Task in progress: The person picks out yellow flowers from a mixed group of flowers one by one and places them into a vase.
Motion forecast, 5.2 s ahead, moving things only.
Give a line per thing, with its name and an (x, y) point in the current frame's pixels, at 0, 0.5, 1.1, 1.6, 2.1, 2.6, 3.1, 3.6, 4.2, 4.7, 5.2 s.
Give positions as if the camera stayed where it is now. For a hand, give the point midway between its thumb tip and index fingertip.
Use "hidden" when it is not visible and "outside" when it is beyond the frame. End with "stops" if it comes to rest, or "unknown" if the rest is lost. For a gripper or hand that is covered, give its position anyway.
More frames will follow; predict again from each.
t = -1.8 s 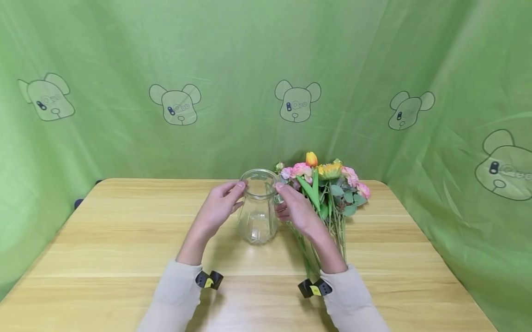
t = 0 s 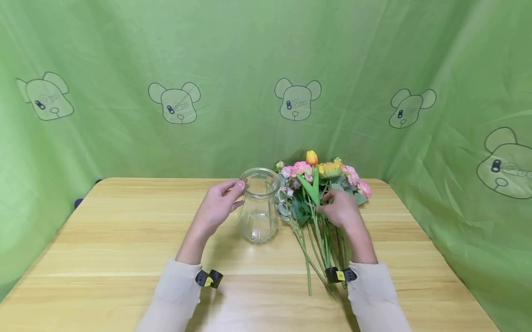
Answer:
orange-yellow tulip: (317, 200) (317, 201) (317, 201) (317, 198) (316, 191) (302, 195) (298, 193) (308, 171) (316, 141) (324, 131) (308, 137)
right hand: (331, 203) (331, 207) (332, 209) (332, 206) (329, 199) (316, 203) (311, 201) (319, 179) (323, 153) (329, 141) (312, 148)

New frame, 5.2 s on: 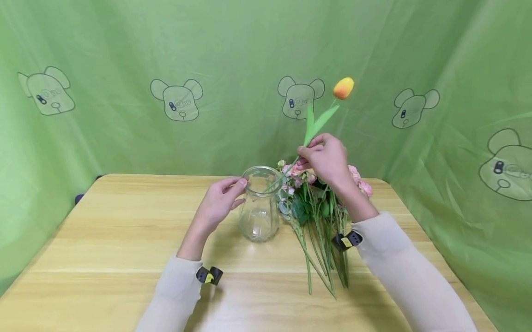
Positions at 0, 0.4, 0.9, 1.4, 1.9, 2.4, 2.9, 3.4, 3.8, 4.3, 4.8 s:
orange-yellow tulip: (310, 136) (289, 136) (266, 147) (254, 161) (254, 165) stops
right hand: (314, 147) (297, 153) (279, 162) (271, 176) (271, 181) (273, 182) (274, 181) (285, 165) (311, 160) (333, 169) (347, 184)

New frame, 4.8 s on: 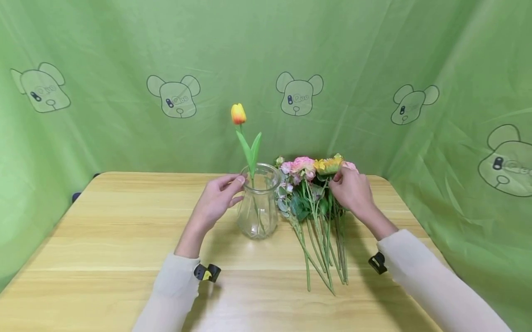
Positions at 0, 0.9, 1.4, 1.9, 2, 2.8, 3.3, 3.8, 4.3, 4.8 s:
yellow sunflower: (328, 168) (329, 168) (328, 168) (329, 165) (331, 163) (329, 147) (328, 141) (333, 132) (347, 114) (366, 99)
right hand: (346, 182) (344, 195) (344, 195) (347, 193) (347, 191) (340, 178) (336, 172) (336, 164) (340, 144) (351, 129)

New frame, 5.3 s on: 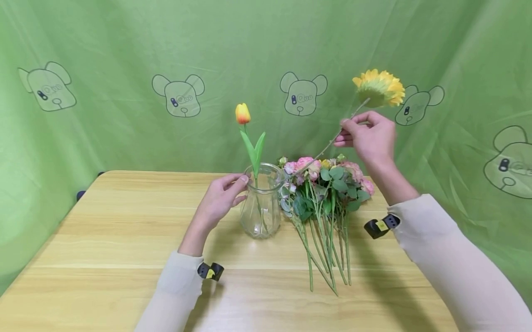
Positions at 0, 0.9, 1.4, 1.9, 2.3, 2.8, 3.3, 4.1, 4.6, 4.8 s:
yellow sunflower: (377, 92) (326, 95) (302, 106) (290, 108) (282, 107) (270, 120) (267, 122) stops
right hand: (354, 123) (313, 134) (297, 146) (286, 146) (282, 145) (276, 157) (274, 160) (275, 159) (287, 149) (297, 146)

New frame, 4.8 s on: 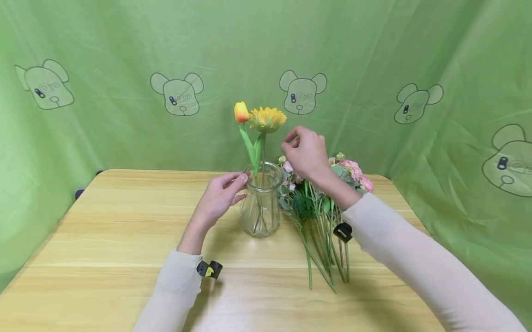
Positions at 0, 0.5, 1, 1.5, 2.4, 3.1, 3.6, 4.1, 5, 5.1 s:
pink flower sprig with leaves: (339, 172) (339, 172) (339, 172) (324, 180) (326, 179) (333, 173) (351, 162) (367, 169) (363, 180) (363, 181)
right hand: (296, 144) (317, 156) (329, 181) (330, 202) (329, 204) (337, 200) (353, 189) (367, 195) (361, 204) (361, 204)

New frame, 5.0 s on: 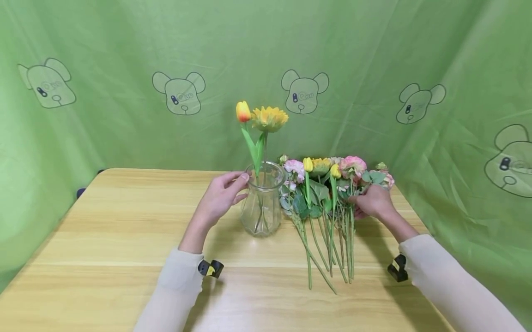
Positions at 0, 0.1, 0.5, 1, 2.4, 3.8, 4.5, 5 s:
small yellow tulip: (334, 199) (334, 199) (334, 199) (334, 199) (334, 199) (334, 198) (334, 192) (333, 186)
right hand: (362, 204) (362, 205) (363, 205) (365, 202) (345, 200) (346, 211) (347, 204) (344, 198)

